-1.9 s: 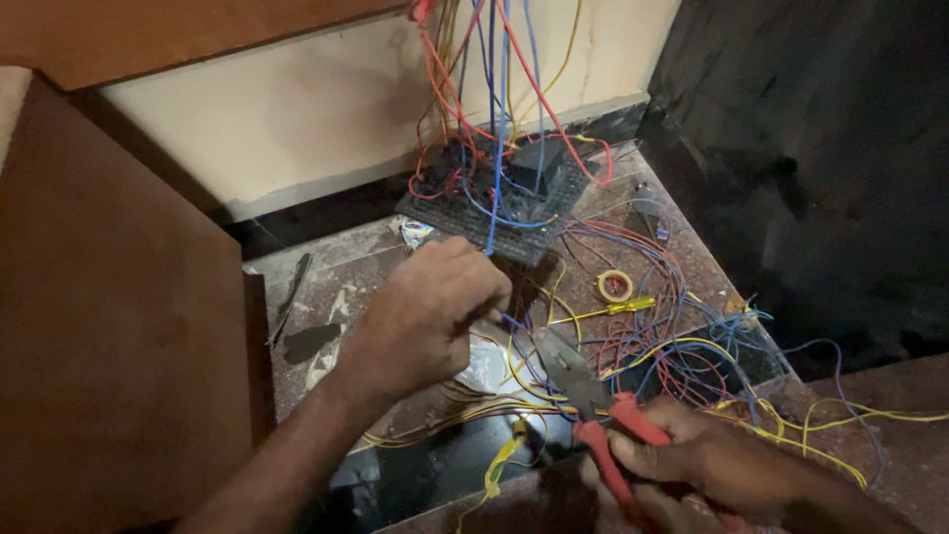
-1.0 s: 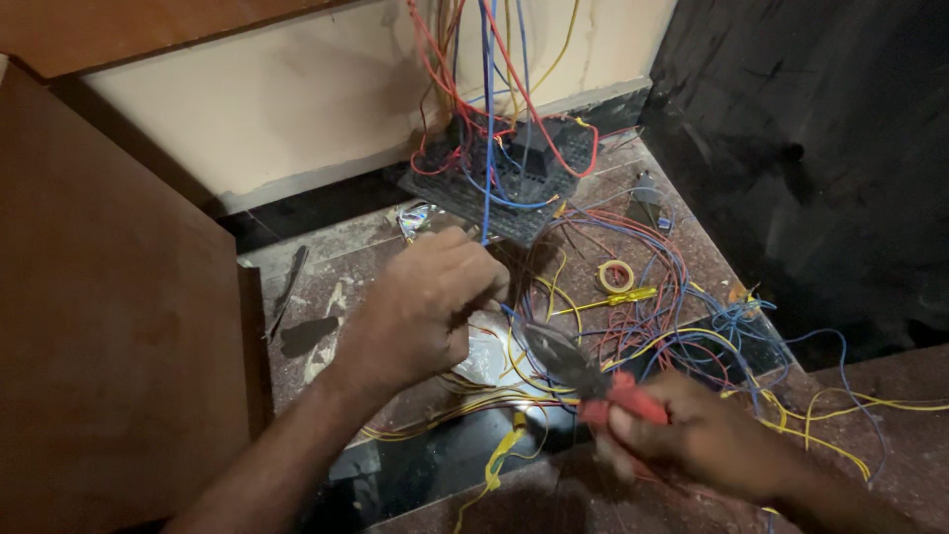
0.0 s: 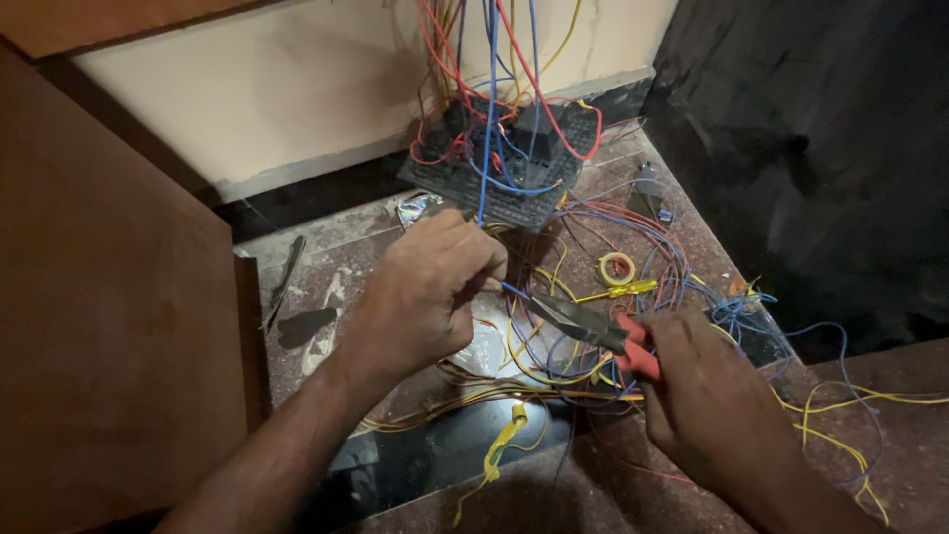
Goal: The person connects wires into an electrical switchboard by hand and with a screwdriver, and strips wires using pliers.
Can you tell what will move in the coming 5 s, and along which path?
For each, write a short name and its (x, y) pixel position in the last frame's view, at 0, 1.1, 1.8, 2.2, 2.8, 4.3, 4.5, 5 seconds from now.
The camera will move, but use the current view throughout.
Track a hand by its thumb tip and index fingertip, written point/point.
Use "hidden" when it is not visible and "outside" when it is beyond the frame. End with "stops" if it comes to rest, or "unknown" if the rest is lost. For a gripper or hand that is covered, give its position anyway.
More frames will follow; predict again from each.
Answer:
red-handled pliers: (620, 341) (596, 456) (619, 458) stops
yellow screwdriver: (620, 291) (620, 291) (620, 291) (573, 272) (594, 276) (423, 215) (460, 212) (482, 195)
black switchboard: (500, 160) (500, 160) (500, 160) (500, 160) (504, 134) (399, 247) (407, 244) (393, 231)
blue wire: (480, 220) (507, 219) (541, 262) stops
left hand: (460, 285)/(486, 270) (476, 259)/(491, 242) (467, 262)/(491, 209) (473, 224)/(484, 223) (498, 195)/(497, 185) (458, 322)/(446, 285) (456, 323)/(446, 283) (463, 314)/(454, 273)
right hand: (642, 379)/(643, 322) (600, 478)/(610, 455) (618, 313)/(605, 299) (616, 308)/(596, 290) (624, 318)/(614, 302) (571, 210)/(572, 163) (582, 210)/(573, 164) (580, 212)/(599, 170)

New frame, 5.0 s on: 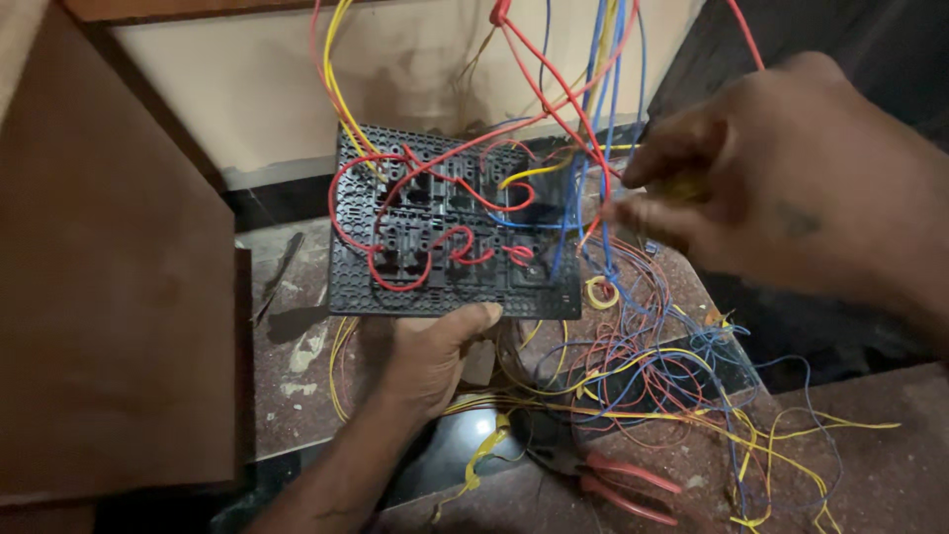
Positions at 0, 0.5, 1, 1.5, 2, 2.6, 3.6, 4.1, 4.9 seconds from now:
yellow screwdriver: (664, 190) (663, 209) (664, 220) (657, 215) (663, 217) (668, 227) (639, 232) (614, 232) (648, 224)
black switchboard: (454, 227) (452, 222) (447, 222) (443, 216) (445, 219) (445, 222) (434, 216) stops
left hand: (489, 313)/(482, 275) (492, 309)/(488, 281) (489, 311)/(490, 289) (493, 308)/(493, 286) (492, 309)/(492, 281) (492, 307)/(488, 280) (476, 298)/(476, 271) stops
right hand: (622, 227)/(640, 194) (621, 231)/(632, 205) (616, 236)/(634, 209) (639, 229)/(653, 208) (650, 235)/(675, 212) (633, 235)/(656, 215) (614, 235)/(632, 212) (606, 232)/(626, 231) (613, 230)/(611, 210)

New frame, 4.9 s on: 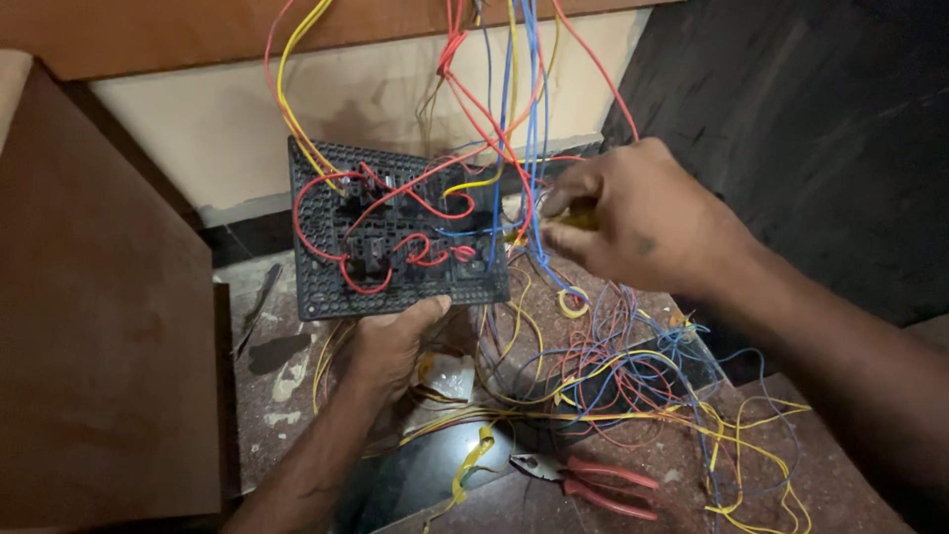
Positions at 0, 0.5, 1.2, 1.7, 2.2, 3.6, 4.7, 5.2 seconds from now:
yellow screwdriver: (560, 221) (542, 219) (555, 223) (560, 231) (585, 239) (721, 193) (590, 192) (589, 197)
black switchboard: (397, 230) (399, 228) (397, 230) (395, 228) (396, 231) (400, 235) (425, 251) (435, 258)
blue wire: (543, 258) (543, 258) (543, 258) (543, 258) (543, 258) (543, 258) (567, 215) (566, 230)
left hand: (440, 304)/(440, 278) (440, 304)/(438, 281) (440, 307)/(436, 281) (437, 305)/(446, 296) (440, 309)/(441, 290) (441, 313)/(442, 297) (451, 328)/(436, 279) (457, 331)/(441, 277)
right hand: (553, 234)/(551, 217) (545, 214)/(562, 207) (545, 233)/(551, 214) (553, 245)/(551, 224) (570, 242)/(583, 232) (707, 287)/(706, 257) (563, 237)/(563, 235) (553, 245)/(565, 258)

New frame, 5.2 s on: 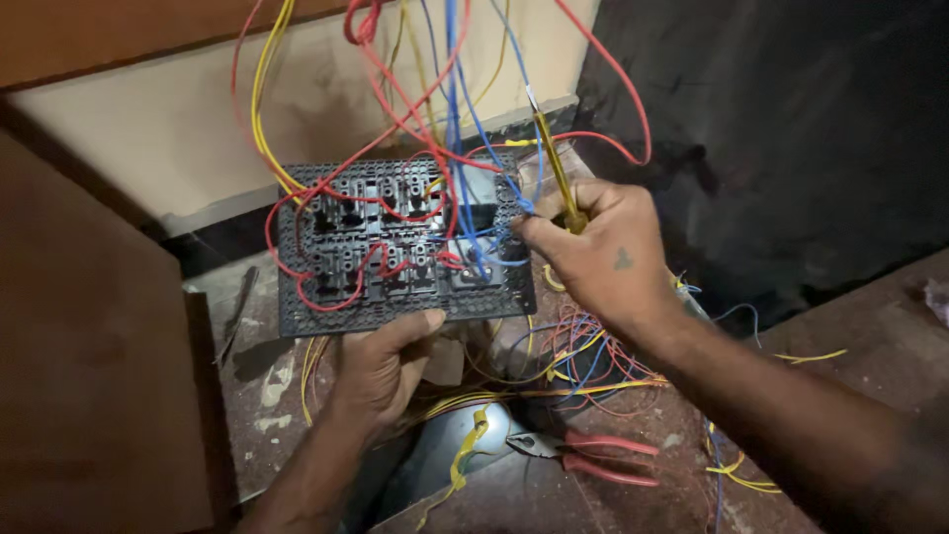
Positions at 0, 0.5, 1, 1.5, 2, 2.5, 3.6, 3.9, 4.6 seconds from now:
yellow screwdriver: (556, 166) (576, 171) (572, 192) (526, 215) (522, 230) (508, 230) (646, 250) (598, 218) (582, 218)
black switchboard: (405, 245) (413, 248) (414, 249) (414, 252) (422, 252) (406, 251) (373, 242) stops
blue wire: (526, 205) (543, 208) (544, 233) (541, 235) (550, 235) (541, 233) (478, 215) stops
left hand: (434, 319)/(414, 264) (433, 324)/(417, 276) (435, 325)/(418, 275) (437, 327)/(416, 279) (441, 329)/(420, 281) (445, 332)/(421, 280) (427, 317)/(418, 283) (427, 316)/(412, 278) (432, 318)/(420, 289)
right hand: (522, 221)/(536, 234) (527, 226)/(543, 237) (529, 252)/(548, 261) (528, 267)/(530, 255) (526, 264)/(518, 259) (521, 268)/(517, 255) (627, 254)/(634, 254) (584, 227)/(590, 210) (562, 214)/(576, 200)

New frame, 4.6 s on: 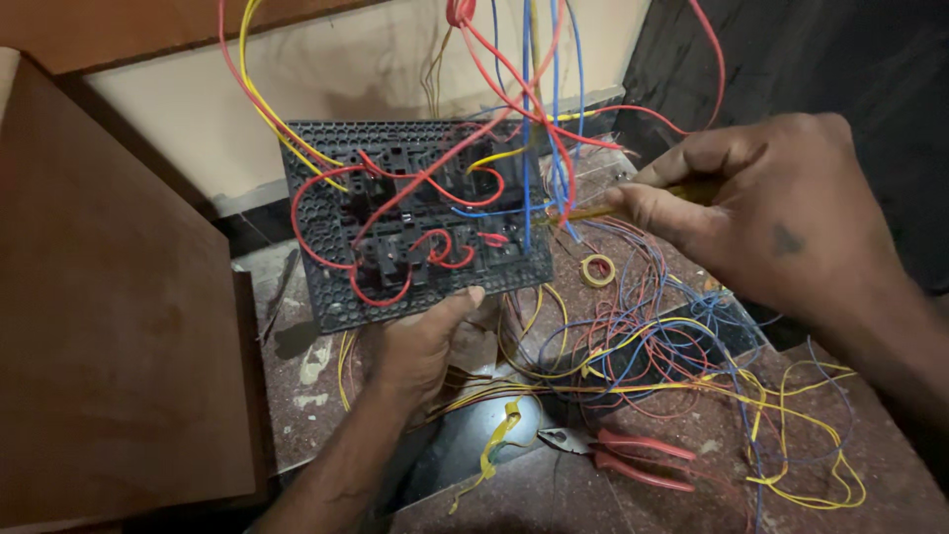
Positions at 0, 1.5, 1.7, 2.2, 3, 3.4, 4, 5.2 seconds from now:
yellow screwdriver: (645, 202) (606, 202) (616, 199) (611, 206) outside outside (516, 20) (545, 34)
black switchboard: (418, 220) (423, 211) (432, 212) (432, 200) (503, 229) (533, 188) (495, 134) (500, 68)
knotted red wires: (460, 13) (460, 13) (460, 13) (460, 13) (460, 13) outside outside outside
left hand: (473, 300)/(461, 270) (476, 282)/(481, 271) (474, 302)/(487, 285) (473, 290)/(478, 280) (555, 274)/(552, 270) (556, 221)/(560, 216) (500, 209)/(511, 185) (477, 55)/(467, 18)
right hand: (624, 196)/(638, 183) (604, 224)/(627, 214) (602, 223)/(627, 198) (606, 211)/(610, 202) (529, 19)/outside (488, 17)/(496, 42) (513, 67)/(490, 51) (491, 83)/(490, 92)

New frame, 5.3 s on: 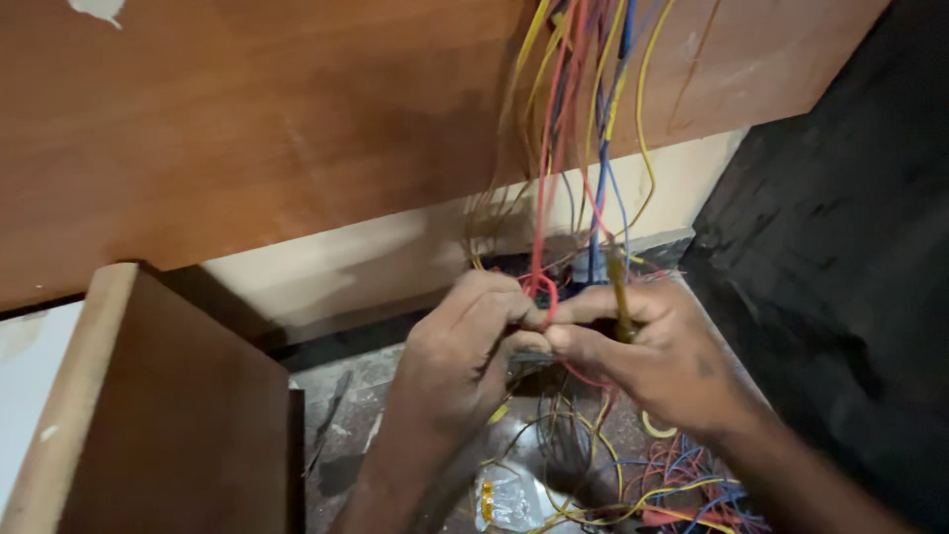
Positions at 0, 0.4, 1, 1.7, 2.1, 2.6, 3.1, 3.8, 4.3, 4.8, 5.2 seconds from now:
yellow screwdriver: (620, 294) (622, 318) (605, 316) (652, 250) (624, 343) (654, 365) (621, 434) (627, 419) (655, 378) (681, 362) (677, 364)
knotted red wires: (540, 295) (589, 315) (556, 314) (540, 284) (569, 376) (595, 398) (561, 370) (552, 384) (553, 380) (563, 394) (563, 396)
left hand: (542, 339)/(532, 315) (568, 375)/(581, 338) (550, 329)/(549, 300) (515, 311)/(520, 294) (561, 403)/(570, 396) (592, 426)/(584, 404) (561, 383)/(563, 386) (561, 396)/(564, 395) (560, 385)/(563, 387) (575, 403)/(579, 400) (576, 406)/(578, 403)
right hand: (558, 346)/(552, 343) (590, 346)/(574, 328) (592, 324)/(570, 301) (582, 283)/(582, 267) (590, 373)/(581, 364) (612, 402)/(602, 392) (600, 394)/(599, 377) (599, 403)/(599, 400) (593, 409)/(589, 405) (623, 396)/(599, 409) (610, 412)/(599, 408)

